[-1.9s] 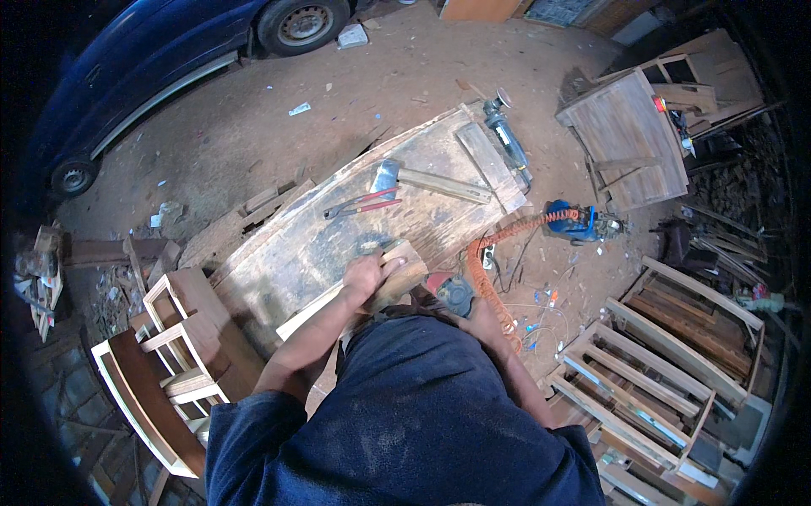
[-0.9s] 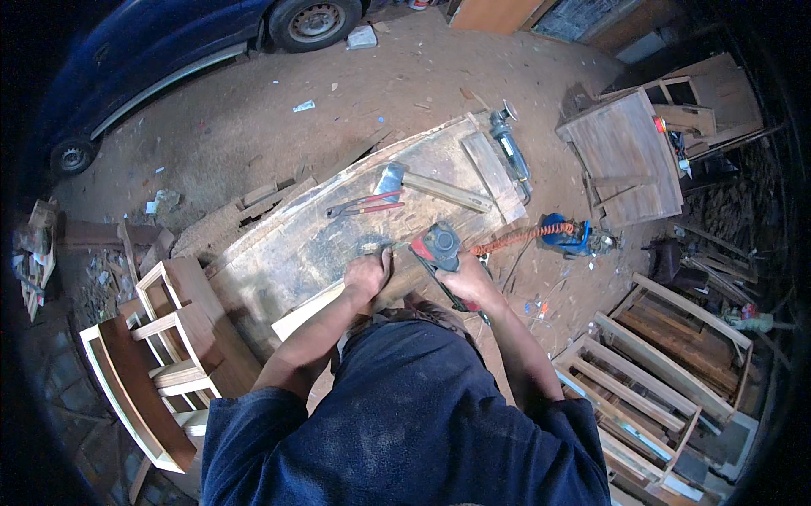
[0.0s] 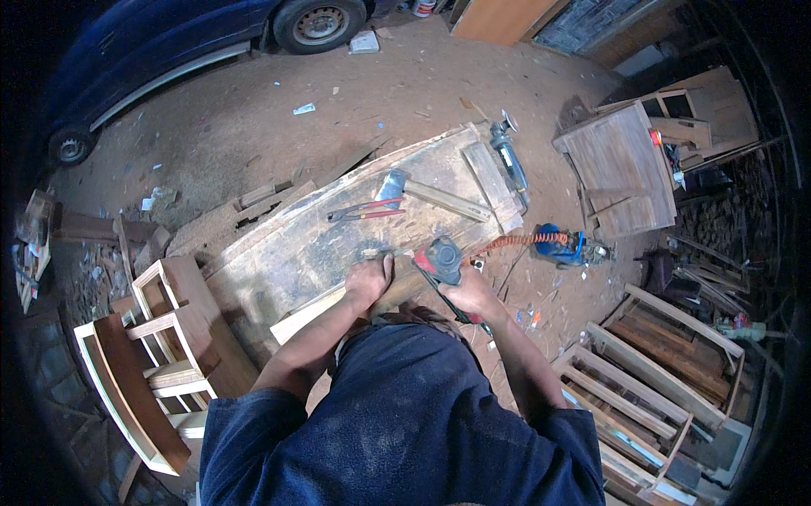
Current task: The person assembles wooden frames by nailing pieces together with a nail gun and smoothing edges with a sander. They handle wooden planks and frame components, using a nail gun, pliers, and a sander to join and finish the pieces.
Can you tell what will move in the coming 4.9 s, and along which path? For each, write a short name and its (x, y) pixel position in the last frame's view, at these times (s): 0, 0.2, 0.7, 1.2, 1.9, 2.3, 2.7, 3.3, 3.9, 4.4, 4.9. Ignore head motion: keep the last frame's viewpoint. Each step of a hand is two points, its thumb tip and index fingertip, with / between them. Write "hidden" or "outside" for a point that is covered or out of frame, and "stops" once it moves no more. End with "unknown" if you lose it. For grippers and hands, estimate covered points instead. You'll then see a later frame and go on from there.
rectangular wooden drawer frame: (355, 301) (354, 299) (356, 261) (350, 201) (349, 226) (349, 276) (358, 280) (366, 268) (368, 266) (347, 277) (347, 274)
red pneumatic nail gun: (445, 269) (444, 268) (480, 295) (476, 300) (469, 309) (470, 304) (467, 299) (457, 291) (460, 287) (452, 277) (456, 276)
left hand: (390, 258)/(380, 266) (390, 259)/(379, 269) (361, 235)/(348, 243) (285, 206)/(304, 176) (259, 206)/(285, 180) (276, 283)/(302, 265) (369, 286)/(355, 297) (418, 290)/(409, 242) (418, 291)/(416, 241) (422, 296)/(414, 243) (427, 292)/(416, 234)
right hand: (443, 286)/(442, 274) (441, 288)/(444, 273) (479, 309)/(480, 303) (475, 315)/(474, 313) (473, 319)/(475, 310) (471, 317)/(471, 305) (466, 312)/(469, 299) (460, 304)/(466, 295) (465, 300)/(464, 292) (457, 293)/(459, 287) (454, 289)/(456, 286)

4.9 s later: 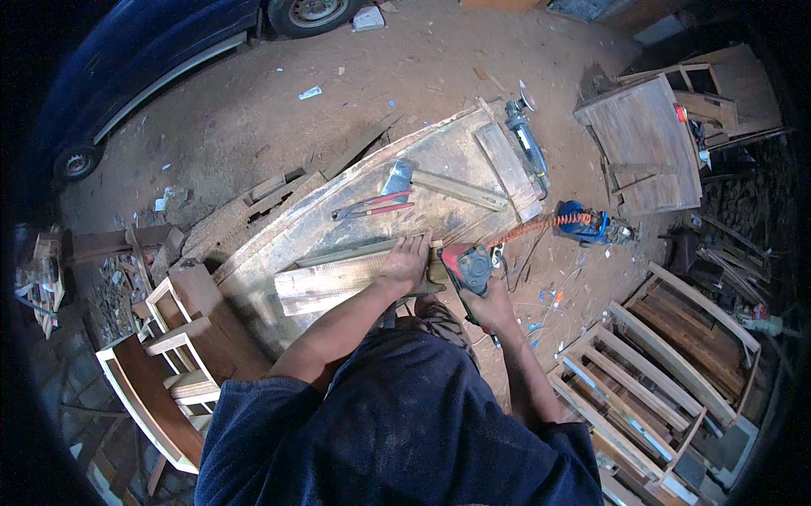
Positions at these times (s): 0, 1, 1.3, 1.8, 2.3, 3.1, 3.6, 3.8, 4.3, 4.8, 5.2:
rectangular wooden drawer frame: (355, 276) (356, 276) (357, 276) (356, 276) (356, 277) (343, 260) (290, 264) (279, 264) (254, 256) (315, 281) (325, 304)
red pneumatic nail gun: (469, 273) (472, 287) (472, 288) (474, 294) (480, 296) (436, 248) stops
wooden-handled hatchet: (442, 186) (442, 186) (442, 186) (442, 186) (442, 186) (442, 186) (442, 186) (434, 190) (475, 252) (511, 312) (508, 341)
left hand: (439, 291)/(426, 230) (438, 291)/(428, 231) (438, 289)/(428, 230) (435, 290)/(429, 231) (422, 285)/(428, 235) (354, 316)/(291, 257) (314, 304)/(244, 286) (299, 294)/(236, 275) (187, 300)/(189, 242) (274, 237)/(303, 226) (343, 280)/(337, 265)
right hand: (465, 292)/(468, 287) (467, 307)/(467, 297) (468, 308)/(471, 301) (470, 316)/(474, 304) (477, 316)/(482, 300) (434, 228)/(442, 200) (442, 197)/(447, 179) (448, 210)/(458, 192) (473, 259)/(473, 253) (504, 326)/(505, 324) (497, 353)/(497, 356)

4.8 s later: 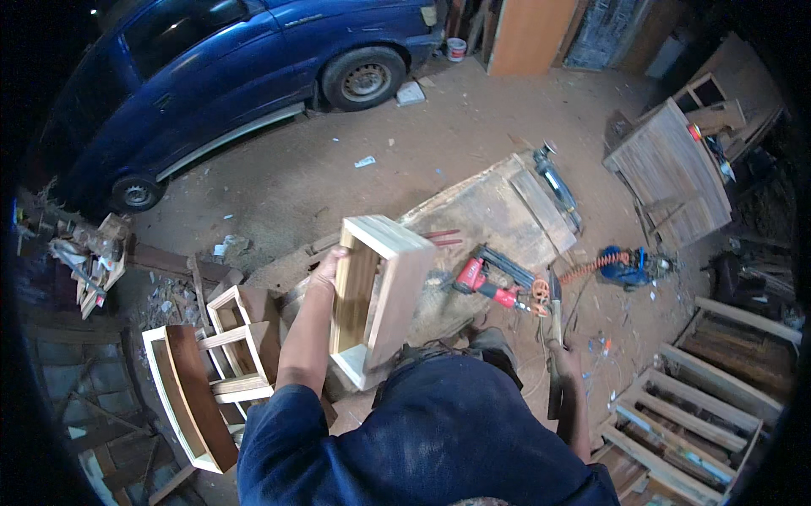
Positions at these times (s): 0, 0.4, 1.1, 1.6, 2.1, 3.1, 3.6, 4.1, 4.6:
rectangular wooden drawer frame: (376, 297) (381, 331) (406, 326) (400, 329) (398, 330) (418, 317) (417, 321) (420, 317) (407, 322)
wooden-handled hatchet: (555, 329) (556, 356) (533, 328) (515, 276) (475, 319) (506, 241) stops
left hand: (344, 253)/(368, 252) (401, 307)/(395, 297) (422, 339)/(403, 293) (415, 346)/(391, 310) (401, 328)/(386, 309) (441, 295)/(425, 283) (441, 304)/(424, 290) (434, 288)/(421, 277) (420, 285)/(415, 298)
right hand: (550, 343)/(550, 344) (545, 370)/(545, 375) (523, 332)/(524, 330) (518, 305)/(519, 294) (479, 329)/(489, 319) (507, 274)/(516, 267) (445, 309)/(435, 319) (440, 309)/(431, 321) (444, 316)/(437, 323)

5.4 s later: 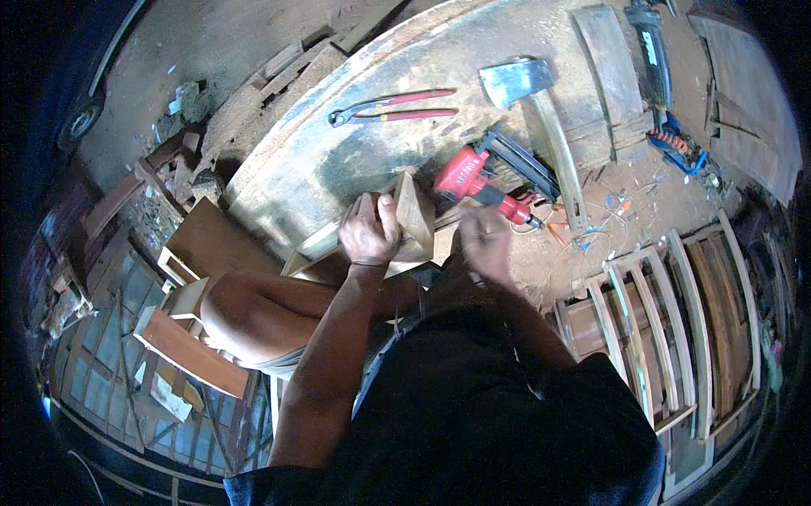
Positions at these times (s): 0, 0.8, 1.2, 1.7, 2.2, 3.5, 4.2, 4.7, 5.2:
wooden-handled hatchet: (542, 120) (512, 305) (486, 294) (485, 293) (541, 229) (575, 122) stops
red-handled pliers: (392, 108) (392, 108) (392, 108) (392, 108) (392, 108) (392, 108) (398, 97) (398, 113) (424, 98)
right hand: (463, 211)/(467, 205) (516, 282)/(498, 288) (471, 249)/(455, 257) (470, 255)/(455, 263) (529, 267)/(529, 248) (434, 180)/(428, 169) (412, 114)/(422, 95) (421, 154)/(427, 140) (455, 102)/(436, 86)

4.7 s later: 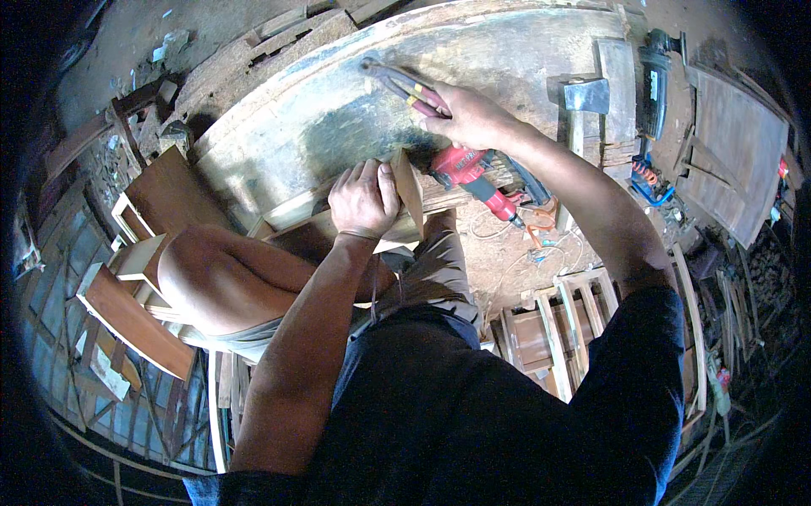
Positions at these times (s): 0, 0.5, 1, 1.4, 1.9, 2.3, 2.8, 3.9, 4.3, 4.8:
red pneumatic nail gun: (484, 175) (484, 175) (484, 175) (484, 175) (484, 175) (484, 175) (484, 175) (484, 175) (486, 169) (466, 173)
red-handled pliers: (411, 89) (438, 80) (448, 90) (448, 90) (438, 92) (481, 208) (460, 232) (480, 78) stops
right hand: (428, 132)/(434, 121) (471, 90)/(457, 70) (417, 152)/(410, 149) (461, 190)/(468, 177) (456, 98)/(452, 70) (506, 220)/(501, 194) (475, 232)/(473, 224) (472, 174)/(491, 144) (476, 203)/(497, 165) (471, 179)/(460, 178)

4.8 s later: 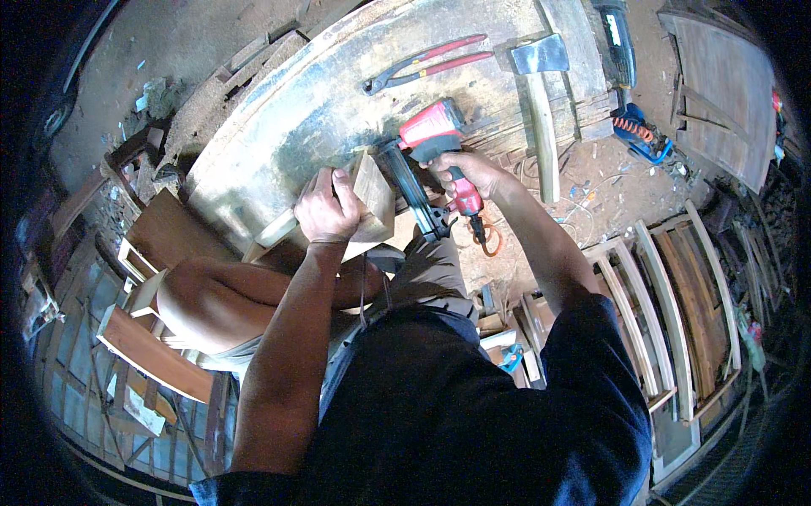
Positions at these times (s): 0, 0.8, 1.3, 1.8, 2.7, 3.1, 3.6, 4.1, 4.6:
red pneumatic nail gun: (431, 162) (426, 162) (427, 170) (436, 178) (435, 178) (436, 179) (440, 183) (443, 190) (447, 191)
right hand: (438, 167)/(429, 168) (432, 170)/(423, 172) (435, 178)/(424, 178) (441, 187)/(432, 186) (440, 188)/(434, 186) (442, 188)/(439, 184) (447, 194)/(444, 192) (449, 199)/(447, 199) (452, 200)/(454, 202)

